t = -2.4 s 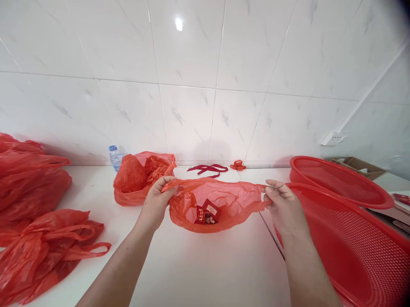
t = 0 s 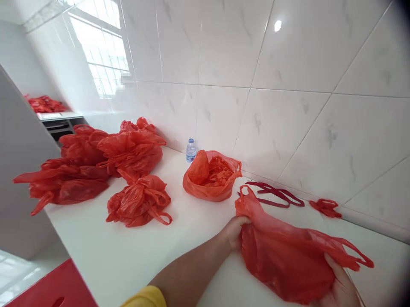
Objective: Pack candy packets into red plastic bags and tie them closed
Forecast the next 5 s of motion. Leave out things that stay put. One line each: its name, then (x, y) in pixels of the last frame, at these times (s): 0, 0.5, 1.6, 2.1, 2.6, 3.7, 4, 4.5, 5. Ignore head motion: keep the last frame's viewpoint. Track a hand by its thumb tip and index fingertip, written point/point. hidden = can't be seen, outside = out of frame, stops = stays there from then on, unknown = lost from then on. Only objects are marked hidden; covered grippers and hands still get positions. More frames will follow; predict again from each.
red plastic bag: (290, 256) (270, 245) (271, 258) (270, 261) (271, 260) (274, 257) (280, 247) (290, 243) (290, 242)
left hand: (253, 222)/(257, 220) (260, 218)/(263, 217) (270, 222)/(266, 222) (276, 237)/(283, 236) (265, 218)/(267, 220) (267, 228)/(268, 232) (265, 226)/(265, 231) (261, 218)/(259, 221) (264, 219)/(259, 205)
right hand: (320, 252)/(310, 240) (292, 229)/(286, 230) (269, 234)/(269, 221) (268, 231)/(269, 229) (276, 232)/(270, 230) (292, 228)/(283, 224) (306, 234)/(300, 230) (330, 246)/(323, 240) (324, 238)/(324, 235)

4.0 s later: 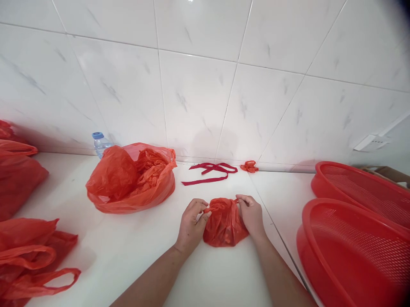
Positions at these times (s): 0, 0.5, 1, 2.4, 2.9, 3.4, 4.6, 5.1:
red plastic bag: (224, 223) (231, 213) (231, 213) outside outside outside stops
red plastic bag: (113, 173) (113, 173) (113, 173) (113, 173) (113, 173) (117, 174) (223, 225) (217, 218)
left hand: (208, 212)/(208, 218) (203, 206)/(202, 210) (206, 206)/(200, 192) outside (3, 262)/outside (98, 193)/(122, 170) (194, 237)/(197, 234) (190, 229)/(197, 208)
right hand: (241, 199)/(236, 197) (255, 199)/(251, 196) (251, 196)/(251, 192) (229, 203)/(227, 199) stops

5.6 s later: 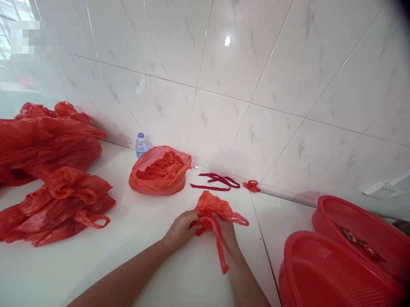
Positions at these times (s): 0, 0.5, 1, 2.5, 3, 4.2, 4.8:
red plastic bag: (213, 215) (210, 223) (204, 217) (215, 243) (212, 253) (213, 247) (214, 252)
left hand: (196, 227)/(197, 230) (215, 225)/(209, 218) (175, 201)/(175, 201) (199, 240)/(213, 242) (194, 225)/(200, 217) (182, 238)/(205, 222) (190, 225)/(202, 210)
right hand: (215, 212)/(212, 216) (213, 210)/(206, 213) (234, 208)/(233, 208) (222, 266)/(218, 232) (228, 252)/(215, 250) (232, 264)/(221, 238) (240, 236)/(234, 227)

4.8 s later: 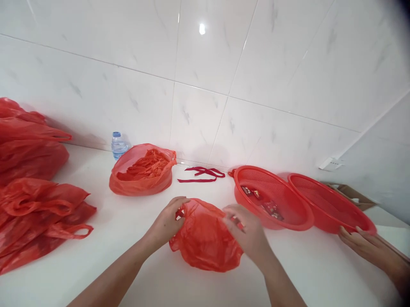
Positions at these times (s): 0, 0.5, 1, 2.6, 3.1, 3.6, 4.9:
red plastic bag: (206, 236) (207, 235) (209, 237) (212, 239) (211, 239) (215, 247) (206, 237)
red plastic colander basket: (272, 198) (278, 203) (280, 205) (307, 248) stops
handful of candy packets: (266, 205) (266, 205) (266, 205) hidden hidden hidden (211, 231)
left hand: (182, 217)/(192, 202) (182, 213)/(179, 206) (182, 216)/(181, 210) (180, 217)/(182, 212) (180, 217)/(181, 212) (184, 218)/(186, 211) (181, 219)/(185, 212)
right hand: (228, 218)/(222, 211) (262, 237)/(256, 227) (262, 236)/(258, 226) unknown

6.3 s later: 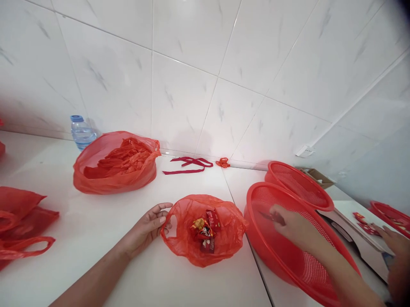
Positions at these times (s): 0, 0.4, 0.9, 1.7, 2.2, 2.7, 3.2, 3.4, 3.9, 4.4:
red plastic bag: (204, 229) (203, 230) (199, 230) (204, 240) (208, 244) (205, 241) (204, 227) (201, 227) (199, 228) (202, 238)
red plastic colander basket: (301, 241) (301, 241) (301, 241) (301, 241) (311, 249) (320, 255) stops
single dark red candy packet: (275, 217) (276, 214) (215, 236) hidden hidden hidden hidden hidden hidden hidden
left hand: (165, 218)/(171, 206) (167, 218)/(172, 206) (167, 220)/(172, 206) (165, 200)/(168, 192) (175, 234)/(166, 204) (186, 221)/(187, 213) (175, 209)/(177, 198) (167, 212)/(168, 197) (163, 212)/(165, 200) (158, 200)/(160, 195)
right hand: (279, 221)/(277, 221) (270, 218)/(268, 214) (219, 241)/(214, 232) (241, 255)/(236, 242) (266, 255)/(267, 233) (235, 224)/(226, 219) (247, 233)/(249, 239) (242, 235)/(251, 250) (246, 238)/(246, 243) (277, 222)/(276, 220)

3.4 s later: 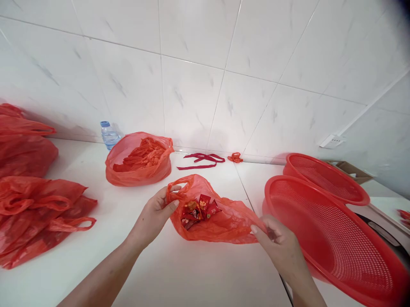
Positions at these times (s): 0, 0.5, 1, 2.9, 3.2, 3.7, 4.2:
red plastic bag: (213, 214) (211, 215) (213, 223) (208, 206) (213, 202) (203, 205) (204, 202)
left hand: (181, 199)/(182, 187) (178, 199)/(179, 189) (172, 187)/(175, 184) (181, 206)/(185, 193) (197, 211)/(203, 189) (184, 181)/(188, 182) (190, 179)/(193, 178)
right hand: (254, 225)/(264, 239) (258, 227)/(258, 232) (291, 212)/(291, 210) (238, 200)/(231, 200) (242, 192)/(235, 193) (228, 193)/(223, 181) (224, 176)/(221, 180)

